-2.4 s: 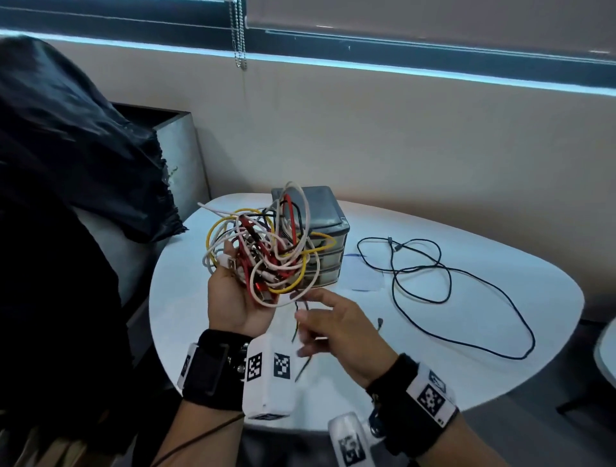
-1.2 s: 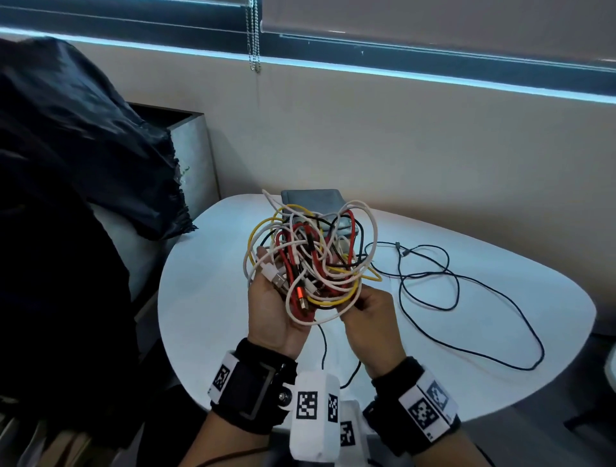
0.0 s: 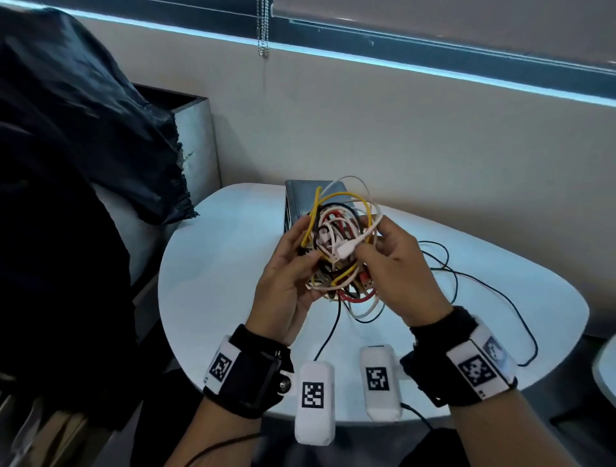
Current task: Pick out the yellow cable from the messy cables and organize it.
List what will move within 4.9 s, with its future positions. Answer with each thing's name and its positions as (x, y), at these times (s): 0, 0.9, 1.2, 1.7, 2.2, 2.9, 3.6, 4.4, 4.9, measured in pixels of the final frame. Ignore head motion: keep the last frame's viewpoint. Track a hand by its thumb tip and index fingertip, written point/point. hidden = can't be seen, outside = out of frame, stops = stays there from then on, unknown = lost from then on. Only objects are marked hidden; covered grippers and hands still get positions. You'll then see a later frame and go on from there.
tangled bundle of cables: (341, 246) (352, 273) (349, 278) (334, 273) (335, 278) (322, 275) (317, 273) (294, 271) (311, 276)
yellow cable: (335, 236) (350, 260) (348, 266) (322, 263) (326, 258) (311, 255) (308, 250) (281, 252) (301, 253)
thin black cable: (346, 274) (350, 280) (349, 285) (351, 273) (366, 280) (350, 285) (341, 280) (418, 275) (353, 302)
left hand: (321, 255)/(316, 219) (329, 258)/(333, 267) (334, 261)/(331, 270) (333, 264)/(329, 243) (340, 272)/(334, 246) (322, 274)/(319, 247) (320, 270)/(315, 242) (290, 269)/(290, 247) (310, 278)/(312, 249)
right hand: (350, 246)/(344, 229) (360, 254)/(350, 259) (359, 269)/(347, 268) (363, 245)/(364, 251) (364, 250)/(374, 263) (350, 269)/(349, 235) (361, 271)/(353, 263) (499, 226)/(501, 223) (331, 262)/(335, 258)

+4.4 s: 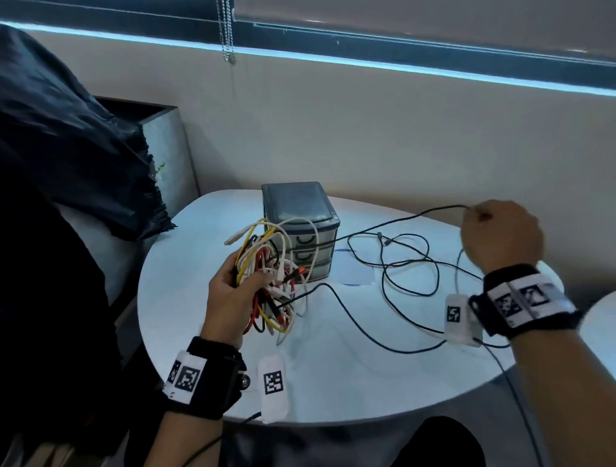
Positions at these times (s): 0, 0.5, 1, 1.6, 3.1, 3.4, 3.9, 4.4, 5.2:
tangled bundle of cables: (272, 276) (288, 280) (288, 280) (272, 280) (296, 289) (308, 296) (320, 321) (294, 292) (292, 284)
yellow cable: (257, 258) (276, 258) (278, 257) (261, 280) (304, 276) (319, 278) (322, 289) (293, 279) (294, 284)
thin black cable: (395, 270) (333, 302) (351, 312) (340, 323) (331, 340) (333, 347) (351, 352) (391, 319) (380, 297)
left hand: (268, 275)/(266, 253) (287, 282)/(287, 253) (288, 276)/(287, 251) (260, 264)/(270, 266) (276, 259)/(294, 267) (291, 285)/(251, 250) (318, 313)/(310, 308) (295, 278)/(299, 283) (278, 264)/(295, 267)
right hand: (468, 214)/(471, 211) (308, 264)/(312, 259) (375, 233)/(377, 246) (318, 282)/(313, 290) (324, 270)/(317, 269) (333, 258)/(327, 265) (328, 270)/(320, 258) (323, 294)/(327, 301) (342, 287)/(332, 287)

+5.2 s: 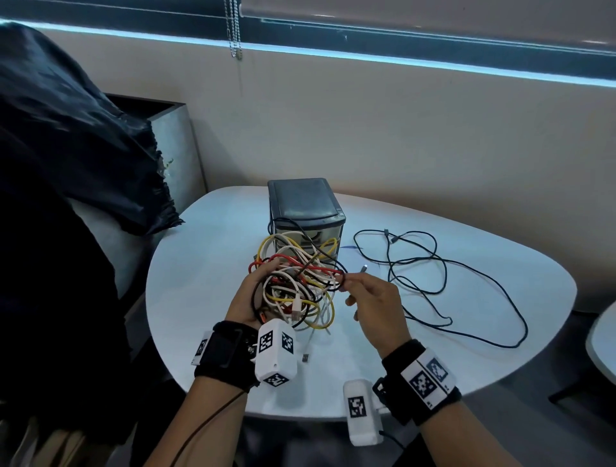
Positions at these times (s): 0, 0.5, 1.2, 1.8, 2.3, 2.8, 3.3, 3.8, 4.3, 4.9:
tangled bundle of cables: (296, 279) (296, 282) (301, 281) (293, 279) (255, 288) (226, 282) (220, 287) (241, 290) (231, 291) (229, 283)
yellow cable: (298, 279) (300, 285) (301, 284) (290, 281) (264, 297) (236, 292) (228, 297) (253, 299) (248, 296) (243, 291)
thin black cable: (385, 294) (388, 294) (387, 286) (378, 278) (375, 295) (374, 284) (379, 286) (348, 319) (339, 298) (443, 307)
left hand: (283, 259)/(300, 262) (283, 266)/(297, 262) (286, 259)/(294, 270) (266, 255)/(285, 270) (241, 256)/(245, 262) (206, 254)/(206, 265) (199, 257)/(200, 268) (226, 261)/(235, 270) (222, 283)/(238, 273) (210, 258)/(232, 260)
right hand: (346, 283)/(336, 283) (339, 291)/(343, 298) (353, 277)/(360, 300) (367, 274)/(365, 278) (434, 284)/(438, 289) (457, 252)/(480, 288) (484, 261)/(506, 275) (325, 312)/(332, 320) (340, 291)/(340, 304) (544, 225)/(535, 238)

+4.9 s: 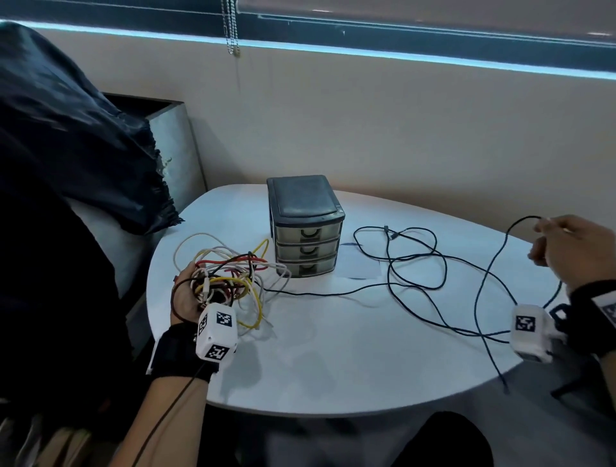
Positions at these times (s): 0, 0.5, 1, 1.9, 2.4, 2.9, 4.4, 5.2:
tangled bundle of cables: (228, 281) (228, 264) (260, 269) (269, 275) (275, 277) hidden (255, 295) (296, 273)
yellow cable: (243, 289) (245, 274) (276, 276) (287, 284) (286, 281) hidden (274, 300) (310, 288)
thin black cable: (443, 303) (446, 247) (394, 300) (381, 279) (386, 278) (426, 307) stops
left hand: (209, 257)/(231, 258) (201, 237)/(199, 249) (235, 243)/(239, 254) (235, 250)/(262, 247) (241, 253)/(251, 259) unknown
right hand: (545, 220)/(535, 233) (554, 121)/(544, 131) (305, 276)/(296, 272) (354, 236)/(350, 253) (405, 218)/(394, 226) (434, 209)/(454, 195) (339, 275)/(321, 279) (350, 272)/(348, 267)

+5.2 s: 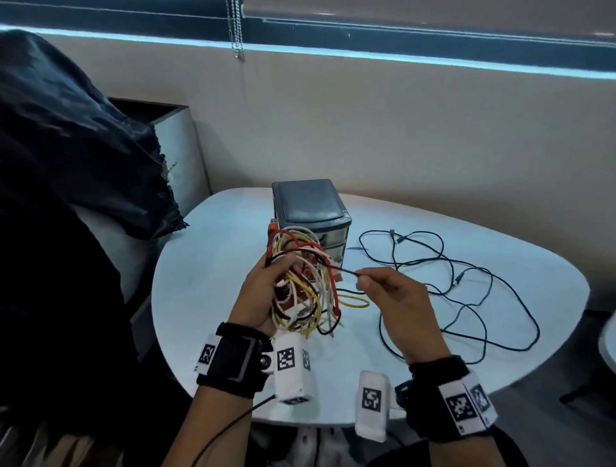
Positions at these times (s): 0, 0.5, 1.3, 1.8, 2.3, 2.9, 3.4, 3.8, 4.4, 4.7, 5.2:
tangled bundle of cables: (303, 281) (279, 273) (278, 269) (286, 274) (287, 280) (277, 286) (293, 287) (303, 296) (306, 278) (306, 266) (306, 275)
yellow cable: (318, 297) (306, 276) (338, 258) (363, 254) (413, 191) (358, 261) (331, 275) (326, 271) (343, 209) (362, 182) (363, 194)
left hand: (295, 256)/(306, 251) (245, 242)/(275, 241) (244, 244)/(262, 249) (249, 250)/(258, 251) (253, 259)/(246, 277) (238, 240)/(258, 275) (279, 264)/(270, 275) (301, 276)/(305, 285) (284, 249)/(309, 248) (283, 258)/(298, 257) (282, 257)/(299, 262)
right hand: (359, 280)/(356, 275) (367, 267)/(340, 273) (395, 250)/(387, 253) (429, 229)/(423, 230) (479, 143)/(486, 129) (408, 213)/(410, 228) (296, 220)/(296, 243) (310, 258)/(316, 274) (370, 148)/(366, 155) (425, 97)/(414, 101) (446, 85)/(433, 86)

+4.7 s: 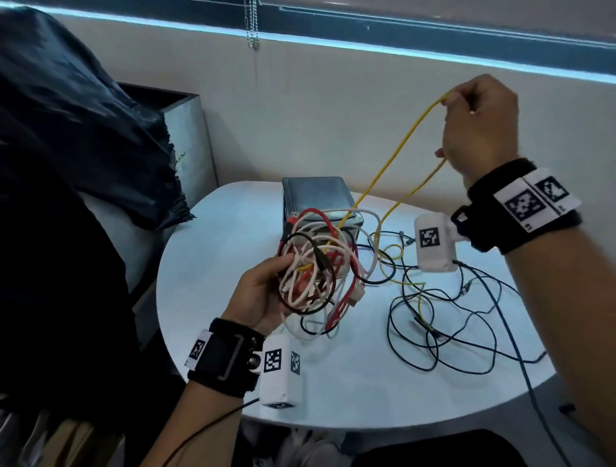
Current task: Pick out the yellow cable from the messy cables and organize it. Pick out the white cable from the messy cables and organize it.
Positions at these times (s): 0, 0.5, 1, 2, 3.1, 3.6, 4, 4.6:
tangled bundle of cables: (321, 270) (320, 278) hidden hidden (289, 295) (302, 218) (297, 107) (322, 68)
yellow cable: (395, 188) (390, 201) hidden hidden (416, 243) (400, 259) stops
right hand: (455, 97)/(442, 102) (478, 85)/(463, 86) unknown

